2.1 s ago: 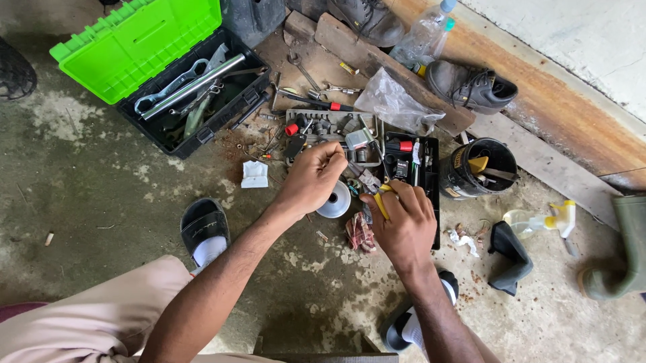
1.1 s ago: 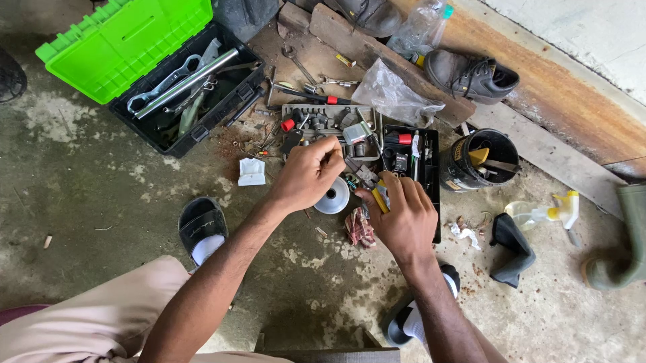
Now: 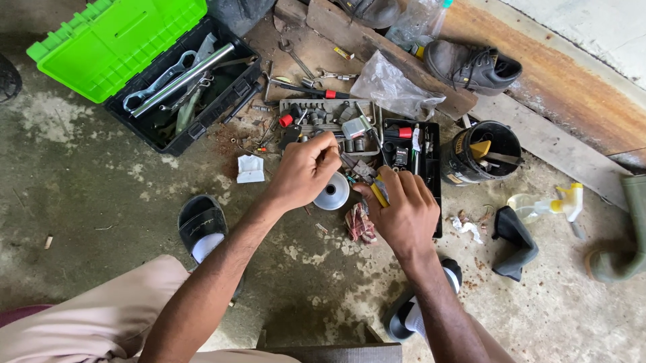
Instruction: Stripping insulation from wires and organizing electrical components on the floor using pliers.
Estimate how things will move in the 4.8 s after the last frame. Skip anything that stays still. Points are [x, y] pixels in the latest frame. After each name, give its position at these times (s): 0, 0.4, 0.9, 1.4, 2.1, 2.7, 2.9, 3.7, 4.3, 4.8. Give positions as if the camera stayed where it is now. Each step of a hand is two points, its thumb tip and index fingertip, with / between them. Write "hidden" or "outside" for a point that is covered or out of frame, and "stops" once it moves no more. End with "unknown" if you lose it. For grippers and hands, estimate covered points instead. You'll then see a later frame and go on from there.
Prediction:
yellow-handled pliers: [373, 184] [373, 183] [367, 179] [374, 174] [386, 170] [388, 170] [387, 169] [384, 166] stops
short thin wire: [341, 150] [342, 150] [339, 147] [349, 149] [362, 152] [361, 150] [361, 146] [356, 147] stops
left hand: [334, 151]/[334, 164] [334, 152]/[337, 165] [333, 155]/[339, 165] [340, 148]/[347, 161] [360, 148]/[366, 159] [354, 148]/[362, 161] [358, 149]/[361, 162] [354, 140]/[357, 155] [346, 128]/[356, 142] [342, 138]/[367, 134]
right hand: [355, 184]/[379, 173] [356, 184]/[380, 175] [355, 177]/[379, 173] [357, 169]/[382, 166] [371, 165]/[396, 160] [374, 165]/[400, 158] [375, 164]/[400, 159] [394, 158]/[398, 156] [391, 162]/[391, 155] [390, 164]/[388, 157]

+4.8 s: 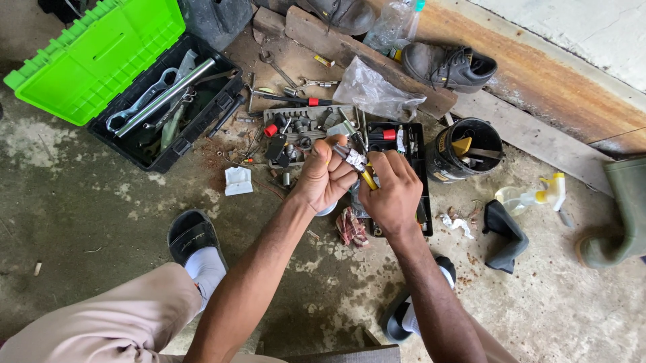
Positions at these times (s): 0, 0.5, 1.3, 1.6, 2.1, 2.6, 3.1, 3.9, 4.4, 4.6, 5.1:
yellow-handled pliers: [363, 170] [363, 171] [358, 175] [361, 175] [364, 171] [346, 177] [371, 188] [423, 183] [416, 176] [418, 157] [376, 139]
short thin wire: [332, 149] [332, 147] [320, 163] [325, 150] hidden hidden hidden hidden hidden hidden hidden
left hand: [320, 145]/[345, 140] [327, 140]/[350, 141] [310, 142]/[339, 141] [319, 144]/[341, 141] [296, 122]/[358, 120] [300, 139]/[344, 133] [362, 164]/[368, 179] [392, 150]/[392, 162] [372, 142]/[379, 152] [375, 148]/[380, 159] [360, 140]/[360, 143]
right hand: [370, 168]/[367, 161] [374, 171]/[370, 163] [374, 176]/[367, 168] [372, 175]/[369, 168] [330, 173]/[336, 161] [333, 181]/[340, 173] [361, 193]/[366, 184] [421, 176]/[399, 188] [415, 178]/[400, 200] [425, 153]/[414, 188] [385, 129]/[375, 167]

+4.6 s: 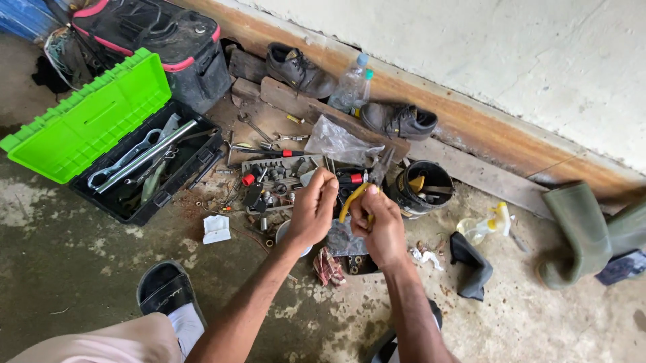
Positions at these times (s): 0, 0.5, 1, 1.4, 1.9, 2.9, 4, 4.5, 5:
yellow-handled pliers: [368, 188] [335, 177] [320, 173] [354, 183] [429, 202] [453, 242] [379, 190] [352, 193] [344, 195]
short thin wire: hidden hidden hidden hidden hidden hidden [347, 198] [316, 186] hidden
left hand: [334, 183]/[339, 192] [322, 178]/[323, 181] [312, 181]/[315, 189] [314, 179]/[315, 190] [358, 189]/[360, 198] [455, 183]/[456, 186] [345, 200]/[344, 188] [313, 191]/[316, 180] [308, 189]/[315, 188]
right hand: [374, 184]/[369, 214] [341, 168]/[337, 200] [314, 168]/[318, 196] [362, 165]/[351, 192] [436, 193]/[423, 211] [447, 235]/[446, 253] [357, 196]/[352, 195] [351, 187]/[336, 219] [344, 197]/[328, 221]

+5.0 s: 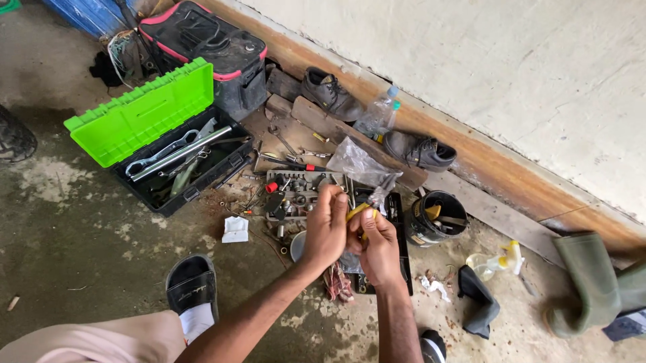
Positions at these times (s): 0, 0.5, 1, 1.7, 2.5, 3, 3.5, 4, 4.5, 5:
yellow-handled pliers: [370, 208] [363, 207] [362, 211] [376, 219] [376, 218] [388, 218] [368, 232] [366, 235] [365, 237] [358, 239]
short thin wire: hidden hidden hidden hidden hidden [371, 191] [355, 192] [357, 195] [356, 196] [352, 195]
left hand: [336, 198]/[343, 198] [345, 198]/[353, 200] [351, 202]/[363, 210] [355, 209]/[365, 220] [355, 203]/[362, 209] [368, 188]/[370, 185] [346, 193]/[358, 192] [353, 195]/[359, 195] [355, 196]/[356, 198] [350, 193]/[351, 200]
right hand: [370, 209]/[353, 230] [364, 208]/[353, 234] [376, 205]/[372, 242] [395, 227]/[385, 259] [378, 223]/[372, 255] [393, 221]/[376, 236] [367, 235]/[362, 257] [364, 238]/[348, 257] [367, 241]/[358, 262] [369, 239]/[367, 267]

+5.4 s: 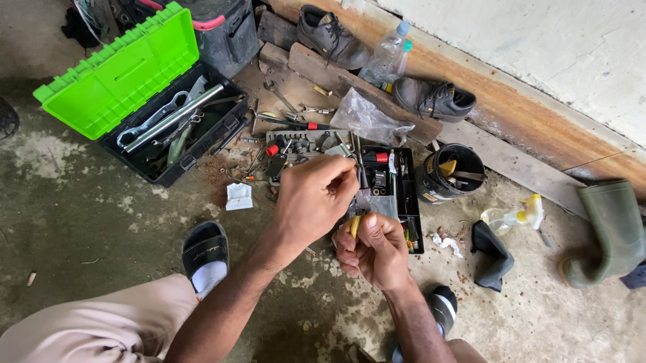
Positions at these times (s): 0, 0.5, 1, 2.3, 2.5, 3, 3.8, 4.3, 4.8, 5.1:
yellow-handled pliers: [359, 214] [357, 212] [359, 211] [359, 221] [359, 222] [362, 215] [370, 219] [359, 210] [358, 211] [380, 199]
left hand: [353, 167]/[357, 175] [349, 168]/[357, 172] [352, 169]/[362, 160] [356, 190]/[359, 180] [357, 187]/[359, 182] [361, 183]/[364, 174] [359, 175]/[360, 168] [352, 177]/[358, 173] [350, 167]/[352, 168] [360, 172]/[368, 169]
right hand: [372, 215]/[358, 240] [366, 217]/[353, 241] [367, 216]/[352, 237] [367, 236]/[360, 256] [367, 236]/[358, 256] [368, 229]/[350, 251] [358, 223]/[339, 249] [356, 216]/[351, 251] [350, 225]/[348, 244] [377, 199]/[370, 225]

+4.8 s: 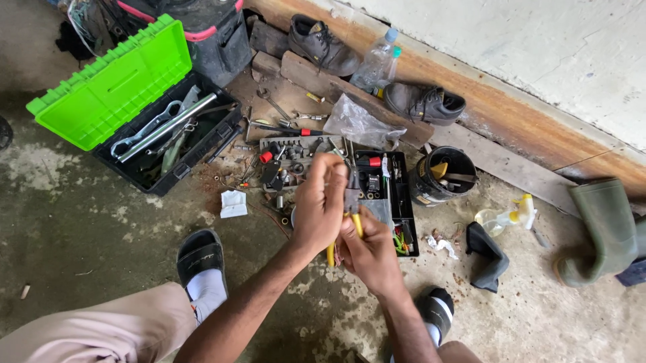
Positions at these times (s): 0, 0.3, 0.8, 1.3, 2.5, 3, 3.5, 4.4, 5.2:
yellow-handled pliers: [350, 213] [371, 200] [378, 200] [376, 200] [424, 225] [442, 232] [402, 217] [387, 183] [382, 187]
left hand: [340, 170]/[343, 170] [350, 174]/[359, 171] [366, 198]/[372, 166] [370, 196]/[384, 160] [428, 189]/[434, 189] [457, 194]/[458, 201] [408, 178]/[412, 184] [344, 180]/[347, 195] [349, 210]/[352, 212]
right hand: [342, 226]/[341, 245] [369, 201]/[362, 226] [370, 203]/[364, 234] [368, 204]/[364, 235] [417, 228]/[411, 247] [431, 234]/[425, 258] [390, 223]/[385, 237] [383, 181]/[366, 202] [360, 208]/[358, 215]

